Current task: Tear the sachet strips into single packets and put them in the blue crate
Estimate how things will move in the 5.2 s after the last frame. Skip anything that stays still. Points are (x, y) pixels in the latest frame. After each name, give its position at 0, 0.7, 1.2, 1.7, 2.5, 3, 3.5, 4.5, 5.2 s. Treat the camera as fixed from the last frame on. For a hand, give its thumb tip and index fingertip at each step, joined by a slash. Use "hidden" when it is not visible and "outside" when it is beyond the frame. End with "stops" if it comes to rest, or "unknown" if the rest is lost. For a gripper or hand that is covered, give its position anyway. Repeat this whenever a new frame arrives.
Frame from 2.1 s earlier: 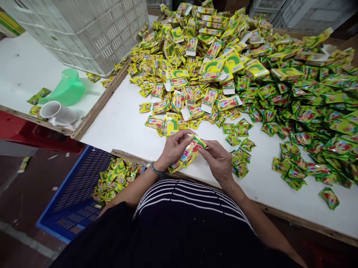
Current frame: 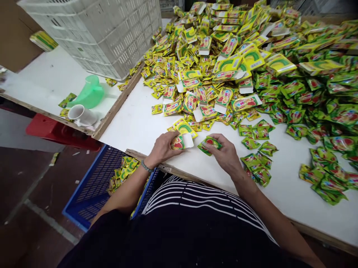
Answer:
yellow printed carton: (180, 142) (188, 148) (187, 144) (196, 148) (201, 157) (195, 165) (191, 164) (196, 164) (197, 164)
green sachet: (209, 145) (196, 144) (195, 141) hidden hidden hidden hidden hidden hidden
yellow sachet: (206, 125) (206, 125) (204, 124) (208, 144) (211, 145) (201, 150) hidden hidden hidden
left hand: (182, 150)/(178, 134) (193, 155)/(191, 140) (192, 150)/(188, 136) (200, 155)/(197, 141) (210, 159)/(203, 150) (206, 159)/(198, 150) (198, 161)/(196, 155) (200, 161)/(195, 149) (202, 162)/(192, 150)
right hand: (203, 143)/(206, 140) (196, 144)/(196, 139) (211, 128)/(207, 127) (214, 143)/(212, 142) (212, 142)/(216, 144) (204, 148)/(204, 146) (197, 151)/(193, 155) (202, 153)/(200, 150) (201, 155)/(199, 153)

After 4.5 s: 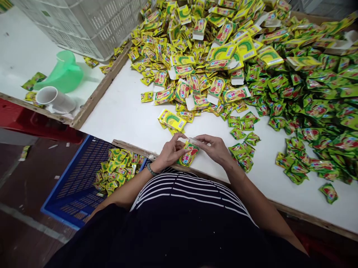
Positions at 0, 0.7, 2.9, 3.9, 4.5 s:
right hand: (195, 143)/(192, 141) (193, 145)/(191, 144) (201, 148)/(198, 151) (205, 149)/(202, 152) (198, 152)/(196, 146)

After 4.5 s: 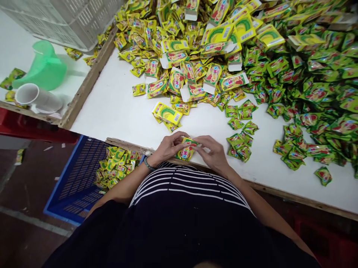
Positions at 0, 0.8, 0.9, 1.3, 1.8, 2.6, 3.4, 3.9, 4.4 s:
yellow printed carton: (186, 150) (140, 129) stops
yellow printed carton: (168, 114) (172, 117) (176, 115) (176, 131) (185, 137) hidden (178, 141) (180, 146) (182, 145)
green sachet: hidden (204, 130) (204, 130) (201, 125) (203, 130) (179, 127) (185, 131) hidden hidden
yellow sachet: hidden hidden hidden hidden hidden hidden (203, 123) (194, 134) (190, 132)
left hand: (191, 146)/(190, 140) (169, 124)/(167, 108) (168, 122)/(169, 112) (171, 130)/(169, 128) (190, 138)/(183, 127) unknown
right hand: (194, 146)/(192, 140) (205, 131)/(201, 125) (204, 128)/(201, 123) (194, 128)/(197, 124) (199, 127)/(201, 126) (181, 126)/(179, 127) (196, 123)/(200, 117) (192, 133)/(192, 133) (189, 130)/(190, 127)

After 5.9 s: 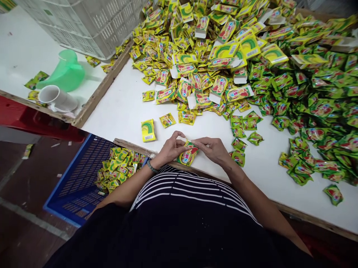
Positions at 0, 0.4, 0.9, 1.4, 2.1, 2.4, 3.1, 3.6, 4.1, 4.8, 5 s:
yellow printed carton: (188, 153) (190, 153) (189, 153) (190, 152) (189, 154) (188, 154) (129, 128) stops
yellow sachet: (167, 121) (167, 121) (167, 121) (167, 121) (167, 121) (167, 121) (171, 118) (193, 140) (200, 136) (211, 131) (211, 133)
green sachet: hidden hidden hidden hidden (237, 157) (237, 157) (237, 157) (226, 144) (210, 141) (219, 133) (221, 134)
left hand: (192, 148)/(184, 139) (194, 150)/(188, 139) (193, 150)/(192, 139) (194, 150)/(193, 139) (194, 149)/(192, 143) (193, 147)/(191, 144) (171, 123)/(169, 115) (195, 133)/(191, 135) (205, 134)/(197, 133) (199, 114)/(191, 109) (188, 106)/(190, 105)
right hand: (193, 143)/(190, 144) (193, 140)/(193, 143) (199, 146)/(196, 144) (200, 146)/(196, 147) (199, 148)/(198, 143) (195, 148)/(193, 145) (225, 139)/(227, 133) (218, 144)/(224, 144) (202, 137)/(206, 134) (212, 130)/(213, 131) (215, 131)/(215, 131)

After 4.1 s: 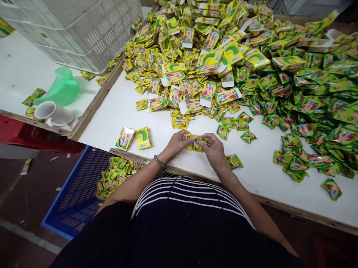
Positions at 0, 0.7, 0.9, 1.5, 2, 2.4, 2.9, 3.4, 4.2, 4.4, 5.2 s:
yellow printed carton: (175, 98) (175, 98) (172, 94) (189, 133) (189, 149) (188, 152) (190, 152) (187, 159) stops
yellow sachet: (194, 141) (204, 134) (204, 136) (193, 146) (205, 136) (204, 139) (198, 141) hidden hidden hidden hidden
green sachet: (200, 146) (207, 137) (209, 138) (197, 149) (209, 140) (208, 143) (203, 139) hidden hidden hidden hidden
left hand: (198, 138)/(191, 138) (191, 119)/(183, 115) (181, 113)/(182, 111) (189, 133)/(185, 122) (193, 143)/(190, 140) (195, 147)/(189, 144) (197, 147)/(191, 142) (195, 153)/(191, 149) (186, 154)/(179, 145) (187, 154)/(178, 144) (188, 156)/(185, 145)
right hand: (195, 141)/(199, 138) (204, 134)/(206, 135) (207, 134)/(207, 135) (192, 144)/(190, 143) (206, 132)/(208, 132) (206, 136)/(207, 136) (197, 136)/(197, 135) (193, 148)/(189, 142) (188, 148)/(187, 146) (187, 149)/(186, 149) (190, 155)/(188, 148)

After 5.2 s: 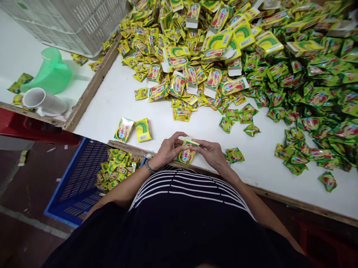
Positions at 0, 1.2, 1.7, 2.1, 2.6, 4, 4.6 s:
yellow printed carton: (186, 152) (188, 152) (190, 153) (190, 153) (189, 153) (136, 130) (136, 130)
yellow sachet: (181, 114) (181, 114) (181, 114) (181, 114) (181, 114) (191, 120) (196, 129)
green sachet: (224, 163) (224, 163) (224, 163) (224, 163) (224, 163) hidden (203, 134)
left hand: (191, 149)/(187, 138) (192, 149)/(190, 140) (191, 151)/(190, 141) (192, 152)/(191, 142) (191, 151)/(191, 143) (192, 121)/(189, 116) (205, 125)/(196, 126)
right hand: (192, 148)/(190, 141) (200, 147)/(195, 148) (201, 147)/(199, 147) (202, 150)/(200, 149) (203, 147)/(199, 150) unknown

